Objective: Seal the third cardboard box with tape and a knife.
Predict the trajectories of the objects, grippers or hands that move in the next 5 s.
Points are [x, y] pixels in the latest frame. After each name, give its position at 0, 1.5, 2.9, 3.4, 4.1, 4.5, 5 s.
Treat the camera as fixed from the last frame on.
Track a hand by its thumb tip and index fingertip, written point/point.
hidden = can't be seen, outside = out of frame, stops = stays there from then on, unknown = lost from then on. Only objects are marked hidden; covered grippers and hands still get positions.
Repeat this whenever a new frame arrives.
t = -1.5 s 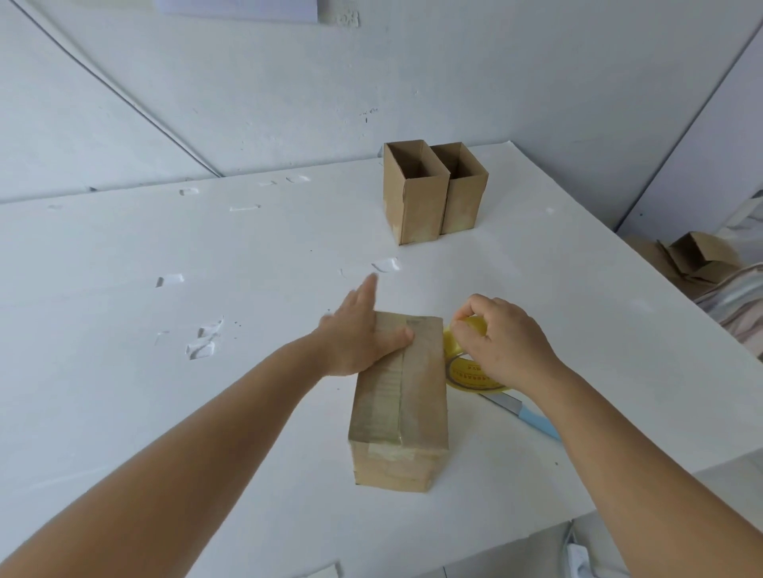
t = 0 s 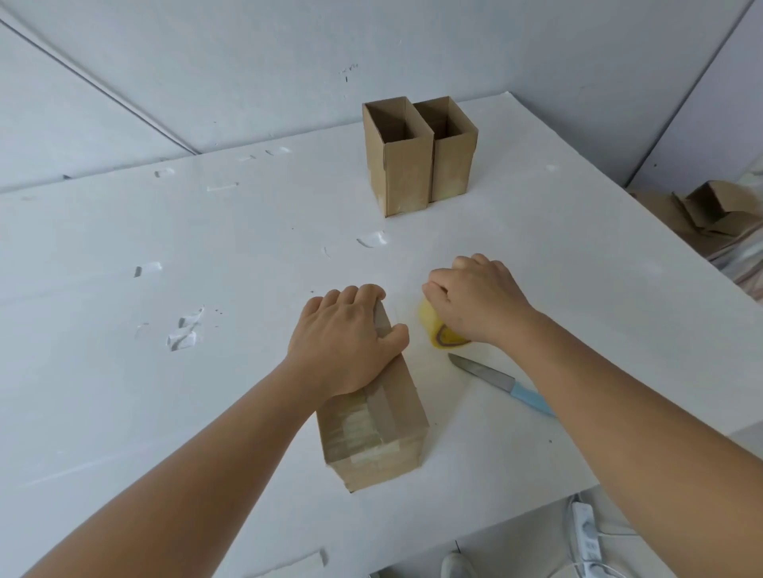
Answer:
taped brown cardboard box: [371, 405] [369, 404] [389, 398] [389, 397] [385, 402] [379, 400] [376, 404]
yellow tape roll: [444, 322] [466, 290] [460, 279] [465, 248] [447, 234] [386, 206] [343, 223]
blue-handled knife: [510, 385] [510, 383] [432, 326] [451, 352] hidden hidden hidden
left hand: [404, 319]/[385, 287] [434, 302]/[442, 297] [433, 298]/[438, 283] [436, 279]/[440, 265] [431, 262]/[432, 256] [376, 238]/[375, 227] [341, 265]/[342, 247]
right hand: [432, 278]/[446, 300] [484, 380]/[494, 346] [471, 346]/[450, 331] [483, 378]/[458, 351] [401, 318]/[397, 335] [399, 324]/[407, 341] [385, 330]/[424, 351]

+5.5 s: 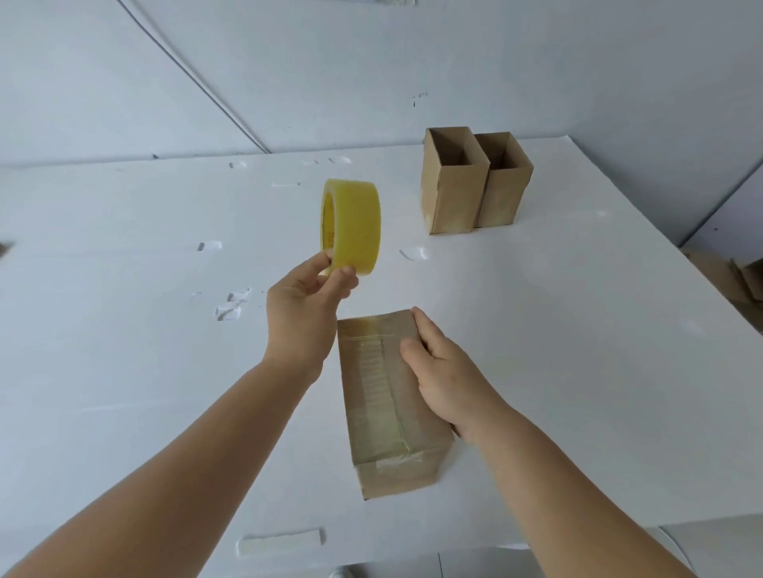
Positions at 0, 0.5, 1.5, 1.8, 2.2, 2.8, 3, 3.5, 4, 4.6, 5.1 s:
taped brown cardboard box: [393, 403] [396, 354] [395, 370] stops
yellow tape roll: [351, 226] [361, 219] [465, 283] [477, 288] [482, 318] [500, 365] [493, 368] [483, 375] [471, 380] [469, 382] [465, 374]
left hand: [346, 266]/[349, 251] [364, 254]/[368, 246] [402, 303]/[399, 312] [402, 316]/[402, 320] [354, 344]/[354, 345] [327, 363]/[323, 362] [327, 363]/[322, 360] [334, 369]/[331, 365] [350, 364]/[328, 360] [359, 400]/[344, 344] [410, 394]/[416, 318]
right hand: [404, 331]/[410, 298] [410, 280]/[398, 281] [505, 269]/[462, 232] [555, 237]/[477, 229] [476, 251]/[475, 277] [465, 330]/[478, 336] [462, 333]/[472, 339] [458, 343]/[464, 351] [441, 349]/[450, 350] [438, 348]/[449, 350] [434, 347]/[443, 348]

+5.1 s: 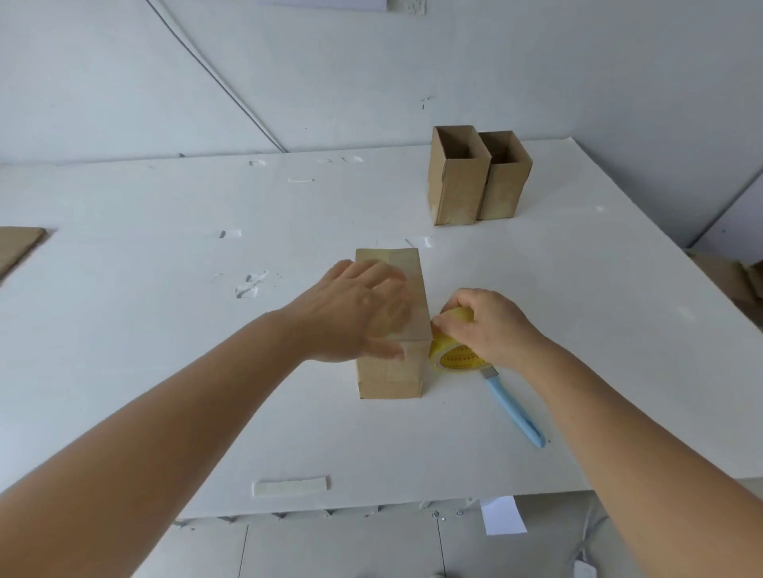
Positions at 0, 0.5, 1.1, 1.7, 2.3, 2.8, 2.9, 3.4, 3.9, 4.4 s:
taped brown cardboard box: [393, 324] [379, 320] [376, 313] [376, 329] [375, 332] [371, 332] [370, 332] [370, 332] [371, 331] [376, 329]
yellow tape roll: [459, 340] [456, 325] [470, 320] [472, 304] [479, 284] [479, 285] [478, 284] [482, 282] [482, 279] [488, 266]
blue-handled knife: [501, 391] [501, 391] [501, 391] [501, 391] [492, 376] [502, 374] [509, 376] [484, 330] [485, 320] [450, 349]
left hand: [407, 350]/[415, 286] [446, 332]/[436, 295] [446, 308]/[432, 282] [460, 308]/[461, 306] [450, 294]/[458, 296] [452, 297]/[458, 295] [452, 296]/[460, 295] [453, 296]/[461, 291] [455, 293]/[461, 289] [456, 284]/[465, 281]
right hand: [431, 315]/[440, 317] [468, 297]/[459, 301] [449, 291]/[459, 303] [454, 276]/[466, 270] [478, 374]/[487, 340] [505, 377]/[487, 353] [509, 375]/[485, 342] [504, 340]/[475, 305] [504, 327]/[481, 311] [482, 369]/[457, 354]

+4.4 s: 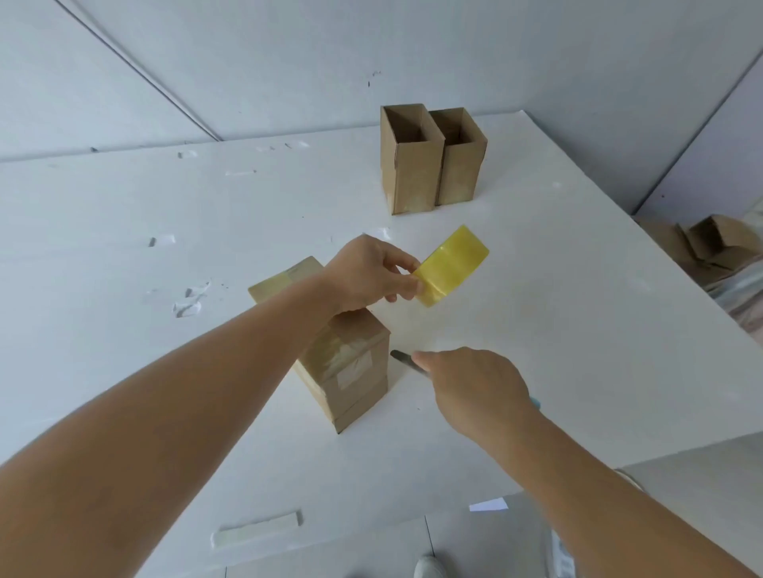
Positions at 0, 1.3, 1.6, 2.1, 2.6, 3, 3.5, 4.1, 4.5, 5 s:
taped brown cardboard box: [334, 347] [330, 351] [330, 348] [325, 351] [322, 354] [324, 353] [324, 359] [324, 377] [322, 368] [326, 358]
yellow tape roll: [451, 265] [400, 207] [360, 236] [348, 232] [359, 236] [360, 236] [358, 233] [434, 259] [454, 286] [496, 345]
blue-handled knife: [417, 366] [461, 404] stops
left hand: [418, 286]/[428, 283] [384, 241]/[389, 233] [344, 268]/[349, 258] [339, 265]/[342, 255] [347, 269]/[349, 259] [346, 268]/[349, 257] [345, 263]/[349, 258] [413, 287]/[411, 290] [423, 329]/[379, 277] [347, 369]/[356, 317]
right hand: [453, 375]/[425, 360] [380, 318]/[381, 330] [374, 318]/[375, 338] [392, 301]/[349, 299] [343, 321]/[344, 294] [369, 310]/[347, 308] [389, 299]/[380, 283] [418, 279]/[428, 314] [453, 292]/[470, 319] [414, 332]/[422, 309]

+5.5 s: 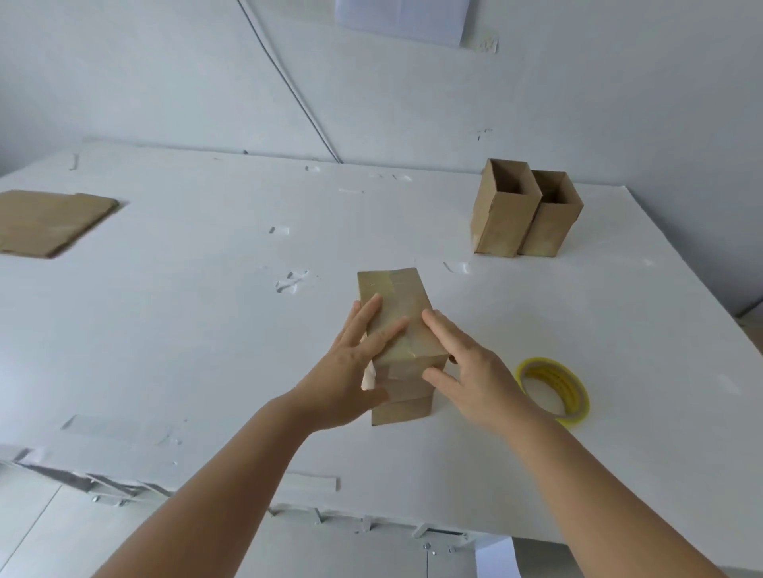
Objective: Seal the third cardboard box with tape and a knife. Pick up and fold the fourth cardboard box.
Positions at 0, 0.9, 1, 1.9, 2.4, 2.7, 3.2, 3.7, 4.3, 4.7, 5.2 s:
taped brown cardboard box: [401, 343] [392, 229] [396, 223] [415, 239] [450, 223] [453, 212] [455, 205] stops
left hand: [392, 393]/[407, 315] [388, 259]/[363, 240] [392, 256]/[362, 233] [387, 269]/[399, 249] [423, 239]/[427, 230] [432, 227]/[434, 231] [434, 236]/[438, 225] [389, 277]/[386, 251] [103, 357]/[105, 313] outside outside
right hand: [420, 374]/[422, 309] [409, 243]/[430, 242] [398, 250]/[432, 245] [438, 267]/[450, 236] [469, 252]/[470, 236] [462, 253]/[473, 233] [461, 249]/[475, 228] [413, 278]/[418, 256] [144, 354]/[164, 310] outside outside

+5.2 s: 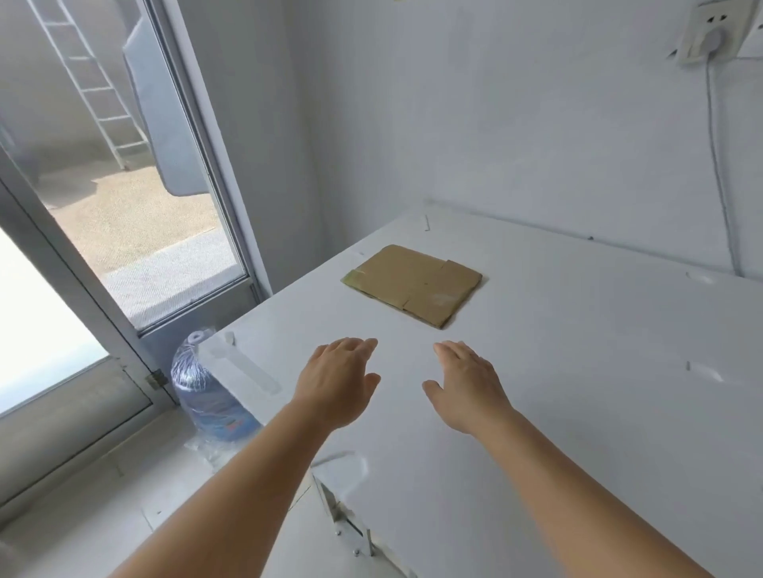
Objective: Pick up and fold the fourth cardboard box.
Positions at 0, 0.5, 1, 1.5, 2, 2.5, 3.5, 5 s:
wide brown cardboard box: [412, 285] [412, 285] [422, 295] [431, 300] [516, 342] outside outside outside
left hand: [377, 363]/[374, 326] [366, 307]/[362, 282] [361, 285]/[366, 270] [367, 289]/[372, 271] [430, 332]/[439, 305] [618, 524]/[635, 471] outside outside
right hand: [427, 374]/[437, 337] [427, 327]/[440, 310] [418, 308]/[450, 298] [424, 316]/[457, 305] [512, 383]/[563, 373] outside unknown

